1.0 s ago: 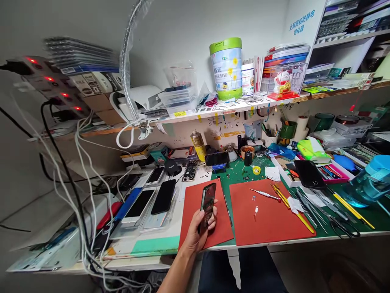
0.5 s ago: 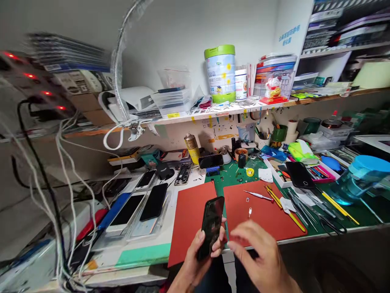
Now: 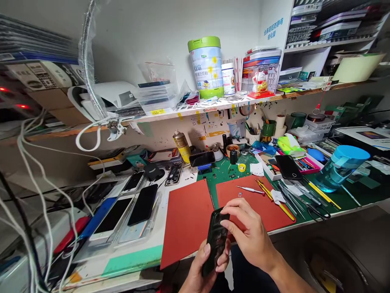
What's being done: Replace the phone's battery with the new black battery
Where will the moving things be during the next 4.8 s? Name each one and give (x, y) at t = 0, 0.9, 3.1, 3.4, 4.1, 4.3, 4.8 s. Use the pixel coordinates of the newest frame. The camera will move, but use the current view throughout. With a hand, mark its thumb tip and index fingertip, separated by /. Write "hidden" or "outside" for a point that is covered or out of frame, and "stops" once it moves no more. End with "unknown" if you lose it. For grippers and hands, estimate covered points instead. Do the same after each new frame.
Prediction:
dark green smartphone: (216, 241) (217, 232) (230, 197) (226, 225) (224, 228) stops
left hand: (208, 243)/(226, 239) (207, 231)/(226, 232) (280, 211)/(272, 205) (220, 225)/(223, 226) (216, 231)/(219, 228) (218, 231)/(221, 229) (214, 228)/(228, 229)
right hand: (226, 219)/(220, 216) (237, 226)/(228, 232) unknown

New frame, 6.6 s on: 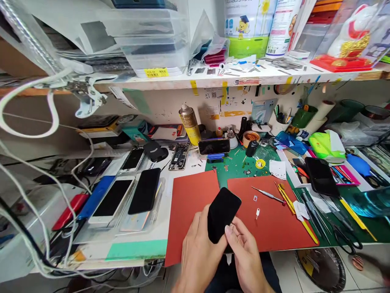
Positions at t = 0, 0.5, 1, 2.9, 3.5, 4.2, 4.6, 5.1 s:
dark green smartphone: (222, 215) (210, 215) (203, 220) (197, 222) (201, 221) (198, 221) stops
silver SIM ejector pin: (257, 213) (257, 213) (260, 211) (259, 193) (257, 184) (277, 207) (275, 207) (205, 194)
left hand: (222, 225)/(214, 206) (209, 226)/(202, 209) (198, 229)/(197, 209) (195, 227)/(193, 212) (195, 231)/(196, 210) (194, 230)/(191, 204) (183, 233)/(189, 213) (182, 236)/(186, 220)
right hand: (226, 226)/(218, 215) (216, 222)/(210, 233) (261, 209)/(260, 210) (261, 193)/(259, 194) (257, 183)/(255, 184) (280, 204)/(281, 208) (274, 207)/(276, 209) (205, 199)/(204, 196)

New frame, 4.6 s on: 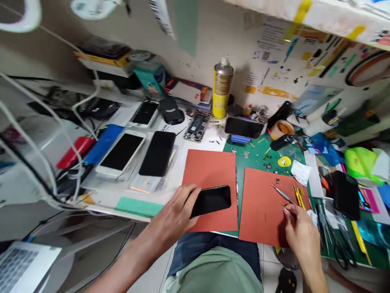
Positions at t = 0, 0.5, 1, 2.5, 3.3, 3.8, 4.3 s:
dark green smartphone: (209, 201) (210, 204) (201, 206) (196, 206) (203, 202) stops
silver SIM ejector pin: (285, 208) (238, 180) (214, 193) (207, 194) (221, 175) stops
left hand: (194, 208)/(203, 191) (192, 211)/(199, 197) (187, 214)/(196, 210) (188, 214)/(196, 212) (186, 209)/(193, 204) stops
right hand: (286, 209)/(284, 209) (229, 187)/(227, 182) (200, 191)/(196, 194) (195, 194)/(184, 196) (203, 188)/(193, 187) (202, 194)/(190, 187) (198, 186)/(187, 181)

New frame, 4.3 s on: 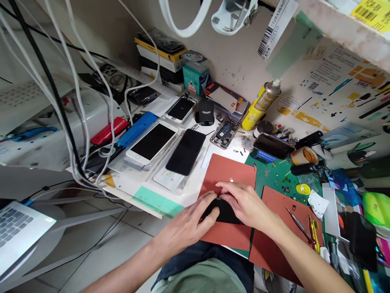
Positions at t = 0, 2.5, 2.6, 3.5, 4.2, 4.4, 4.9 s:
dark green smartphone: (223, 211) (225, 202) stops
small light-edged SIM tray: hidden hidden hidden (301, 246) (301, 253) (297, 253) (290, 252)
left hand: (204, 214)/(215, 209) (308, 254)/(294, 247) (306, 250)/(287, 247) (306, 243)/(292, 250) (304, 247)/(283, 249) (301, 247)/(280, 250) (294, 246)/(274, 245)
right hand: (224, 194)/(214, 187) (339, 267)/(335, 250) (304, 248)/(289, 238) (298, 251)/(290, 243) (308, 246)/(297, 243) (317, 237)/(305, 232) (312, 214)/(303, 214)

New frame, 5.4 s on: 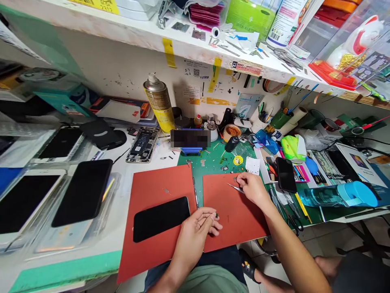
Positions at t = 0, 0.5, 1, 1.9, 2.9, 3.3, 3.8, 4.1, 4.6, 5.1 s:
small dark SIM tray: (235, 179) (234, 178) (229, 199) (226, 208) (226, 211) (227, 211) (226, 210) (228, 209) (296, 194) hidden
small light-edged SIM tray: (217, 216) (220, 204) (219, 202) stops
left hand: (218, 211)/(217, 214) (219, 205)/(224, 209) (226, 201)/(227, 200) (224, 211)/(225, 220) (227, 212)/(224, 222) (227, 211)/(223, 220) (226, 211)/(224, 220) (229, 213)/(226, 216) (243, 222)/(236, 219) (250, 227)/(242, 228)
right hand: (239, 179)/(236, 184) (236, 180)/(234, 182) (229, 196)/(229, 200) (226, 212)/(224, 207) (228, 217)/(225, 210) (227, 216)/(226, 209) (228, 211)/(225, 208) (230, 209)/(226, 207) (301, 189)/(296, 191) (293, 177)/(292, 176)

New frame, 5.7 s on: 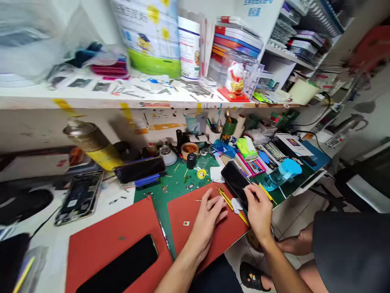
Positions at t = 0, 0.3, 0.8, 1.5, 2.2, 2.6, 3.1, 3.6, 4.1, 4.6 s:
black smartphone in a case: (238, 183) (202, 214) (181, 225) (179, 227) (180, 226) (183, 227) (185, 225) (190, 229) (197, 225) (232, 194)
left hand: (221, 198)/(212, 190) (199, 198)/(185, 190) (180, 211)/(160, 209) (189, 213)/(161, 212) (194, 211)/(165, 210) (191, 210)/(164, 211) (187, 210)/(164, 210) (188, 214)/(170, 207) (191, 219)/(185, 206) (199, 238)/(201, 226)
right hand: (246, 191)/(243, 191) (224, 243)/(211, 244) (215, 253)/(202, 251) (211, 238)/(201, 237) (210, 237)/(201, 233) (209, 239)/(200, 232) (204, 232)/(204, 221) (208, 238)/(202, 235) (218, 227)/(209, 227) (229, 207)/(237, 189)

